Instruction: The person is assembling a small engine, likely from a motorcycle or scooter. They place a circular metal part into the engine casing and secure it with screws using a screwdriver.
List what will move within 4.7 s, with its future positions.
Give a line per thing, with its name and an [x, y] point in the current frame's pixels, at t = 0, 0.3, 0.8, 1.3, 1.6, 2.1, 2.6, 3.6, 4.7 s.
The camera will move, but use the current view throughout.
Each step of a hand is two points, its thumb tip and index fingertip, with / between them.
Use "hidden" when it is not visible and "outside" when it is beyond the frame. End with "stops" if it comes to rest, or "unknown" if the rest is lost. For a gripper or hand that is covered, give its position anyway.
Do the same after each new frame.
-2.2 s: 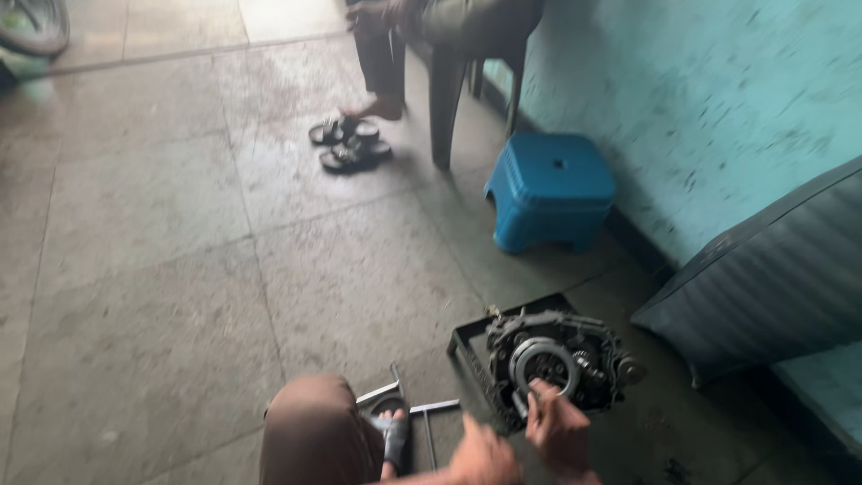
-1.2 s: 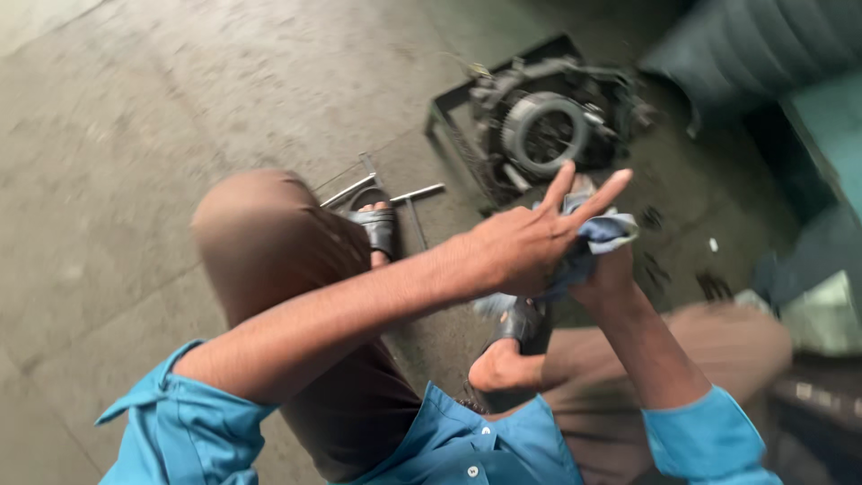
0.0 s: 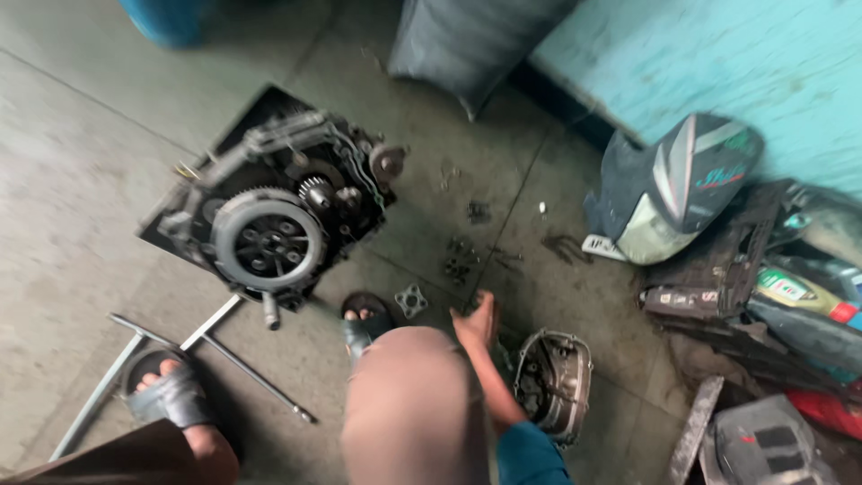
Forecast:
metal coil spring: hidden hidden hidden hidden hidden outside [268, 283] [230, 294] [230, 294]
metal coil spring: [457, 269] [453, 271] [480, 283] [544, 312] [426, 377] [237, 482] [243, 459] [210, 466] [199, 464]
left hand: [121, 366]/[103, 363] [139, 396]/[117, 395] outside outside outside [200, 459]/[224, 460] [203, 439]/[230, 445] [161, 453]/[199, 413] [145, 461]/[193, 402]
right hand: [455, 308]/[482, 290] [443, 282]/[461, 264] [437, 251]/[445, 245] [588, 305]/[600, 281] outside outside/[229, 472] [280, 290]/[284, 268] [245, 322]/[231, 294] outside/[150, 465]

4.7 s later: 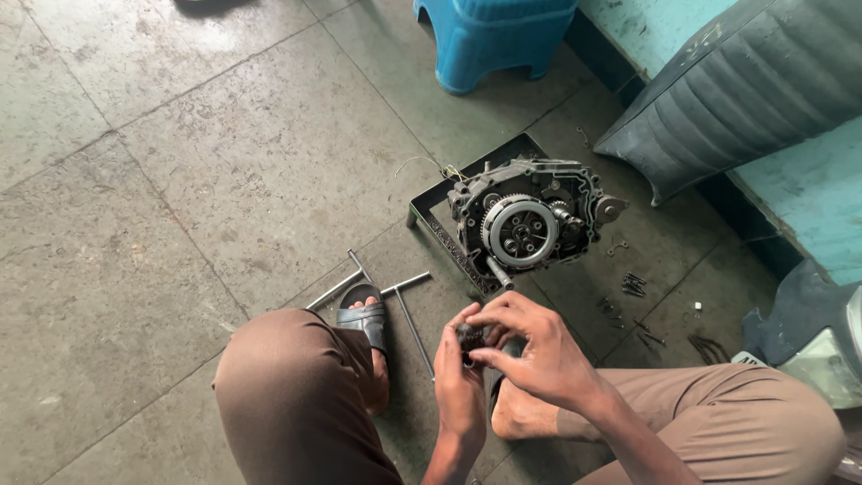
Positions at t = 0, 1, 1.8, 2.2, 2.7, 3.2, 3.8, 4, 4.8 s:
metal coil spring: [470, 335] [534, 247] stops
metal coil spring: hidden hidden [475, 335] [480, 343] [565, 240] [545, 228] [542, 216] stops
metal coil spring: [469, 353] [469, 356] [473, 358] [478, 362] [484, 371] [481, 364] [476, 358] [486, 350] [533, 224]
left hand: [445, 332]/[474, 308] [457, 326]/[472, 318] [452, 326]/[473, 303] [461, 326]/[478, 304] [470, 326]/[472, 306] [472, 326]/[477, 307] [473, 326]/[469, 295] [466, 324]/[474, 294] [450, 330]/[432, 306]
right hand: [478, 355]/[474, 329] [531, 255]/[536, 244] [497, 325]/[492, 301] [498, 346]/[476, 327] [555, 249]/[561, 231] [540, 231]/[544, 218] [524, 301]/[521, 273] [496, 376]/[488, 338] [521, 222]/[528, 208]

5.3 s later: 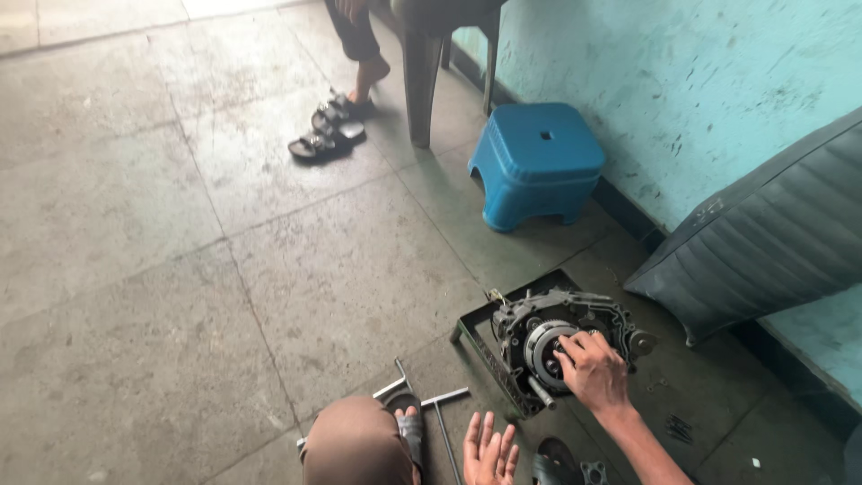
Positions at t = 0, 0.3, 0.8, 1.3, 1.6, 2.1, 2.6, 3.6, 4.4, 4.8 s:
square four-hole metal clutch plate: [593, 473] [593, 473] [593, 473] [593, 473] [597, 468] [605, 460] [617, 458] [591, 423] [592, 436] [577, 440]
bunch of small bolts: [659, 451] [659, 451] [659, 451] [659, 451] [659, 451] [659, 451] [659, 451] [651, 432] [646, 447] [647, 448]
left hand: [494, 439]/[476, 420] [497, 428]/[479, 409] [499, 418]/[477, 400] [479, 446]/[454, 420] [456, 422]/[434, 389] [455, 422]/[433, 397] [492, 430]/[491, 420] [563, 440]/[554, 443] [562, 452]/[546, 453] [549, 460]/[531, 464]
right hand: [558, 355]/[561, 339] [558, 379]/[569, 352] [554, 387]/[554, 352] outside outside [581, 483]/[608, 470] [608, 462]/[606, 468] [633, 433]/[665, 429] [634, 446]/[660, 433] [638, 448]/[646, 442]

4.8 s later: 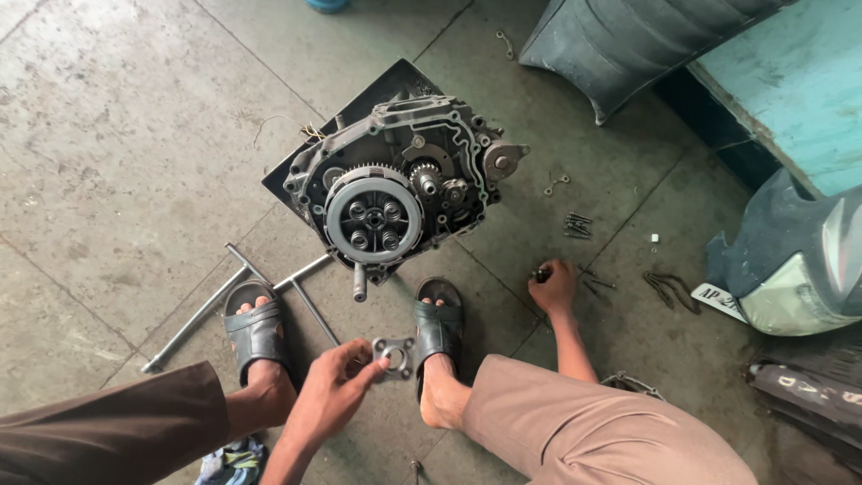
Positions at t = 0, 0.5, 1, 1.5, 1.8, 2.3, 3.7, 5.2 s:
square four-hole metal clutch plate: [392, 358] [389, 349] [380, 345] [365, 336] [369, 336] [365, 307] [345, 282] [369, 230]
bunch of small bolts: [541, 273] [555, 288] [551, 284] [540, 280] [531, 278] [517, 273] [322, 388] hidden
left hand: [386, 361]/[370, 365] [381, 353]/[369, 360] [366, 354]/[366, 362] [350, 347]/[358, 354] [357, 344]/[366, 349] [345, 321]/[356, 320] [326, 299]/[366, 302] [338, 222]/[346, 218]
right hand: [533, 275]/[541, 268] [561, 279]/[565, 271] [569, 276]/[565, 272] [516, 248]/[520, 257] [464, 223]/[478, 208] [530, 254]/[523, 253] [325, 450]/[292, 448] [372, 245]/[391, 197]

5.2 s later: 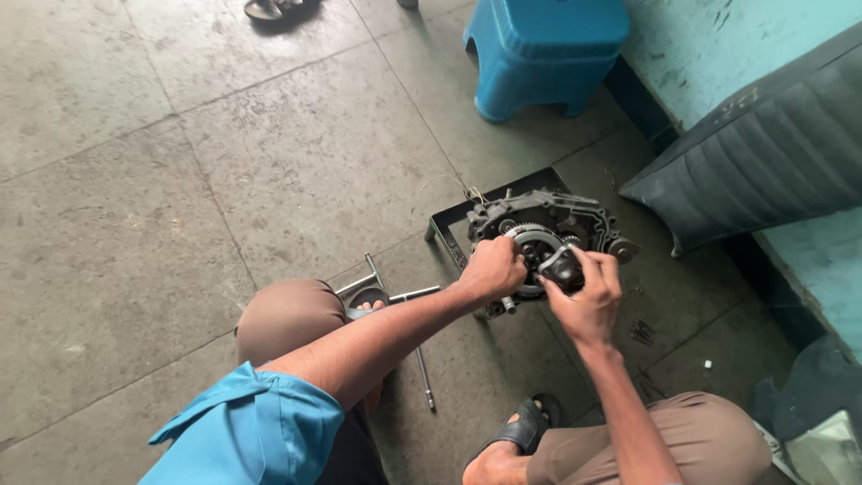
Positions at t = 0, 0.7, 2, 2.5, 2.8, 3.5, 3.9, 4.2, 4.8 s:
square four-hole metal clutch plate: [560, 267] [539, 257] [545, 273] [540, 271] [539, 268] hidden hidden hidden hidden
bunch of small bolts: hidden hidden hidden hidden hidden [543, 288] [550, 303] [550, 329] hidden
single steel bolt: hidden hidden hidden hidden hidden hidden [558, 314] [637, 337] [774, 412]
left hand: [517, 258]/[516, 258] [522, 260]/[523, 246] [539, 234]/[537, 236] [517, 222]/[532, 238] [525, 227]/[537, 243] [508, 225]/[574, 242] [523, 242]/[588, 260] [524, 262]/[584, 283] [607, 279]/[622, 276]
right hand: [545, 281]/[574, 249] [533, 274]/[545, 236] [539, 293]/[543, 246] [538, 296]/[543, 244] [536, 295]/[551, 236] [565, 303]/[585, 272] [557, 328]/[570, 309] [638, 360]/[648, 350] [767, 434]/[793, 426]

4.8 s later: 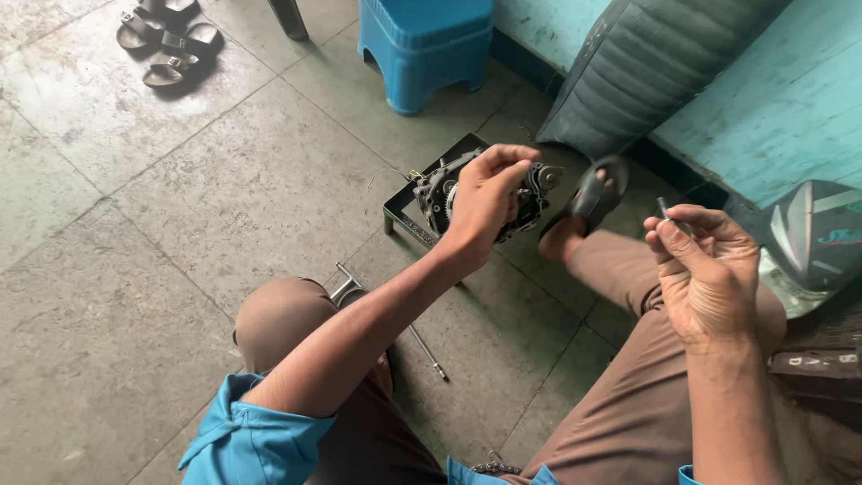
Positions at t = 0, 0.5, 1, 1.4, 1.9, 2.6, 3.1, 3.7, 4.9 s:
single steel bolt: [665, 210] [546, 218] [504, 201] [500, 198] [498, 193] hidden hidden hidden hidden
left hand: [525, 161]/[535, 156] [529, 185]/[532, 163] [473, 227]/[497, 161] [481, 223]/[504, 167] [484, 211]/[491, 171] [480, 201]/[489, 170] [481, 211]/[485, 166] [478, 202]/[479, 166] [485, 200]/[481, 178]
right hand: [667, 228]/[679, 213] [550, 227]/[557, 219] [509, 210]/[512, 200] [505, 207]/[508, 195] [504, 201]/[506, 190] [504, 202]/[502, 193] [506, 202]/[502, 194] [499, 192]/[501, 188] [502, 197]/[498, 221]

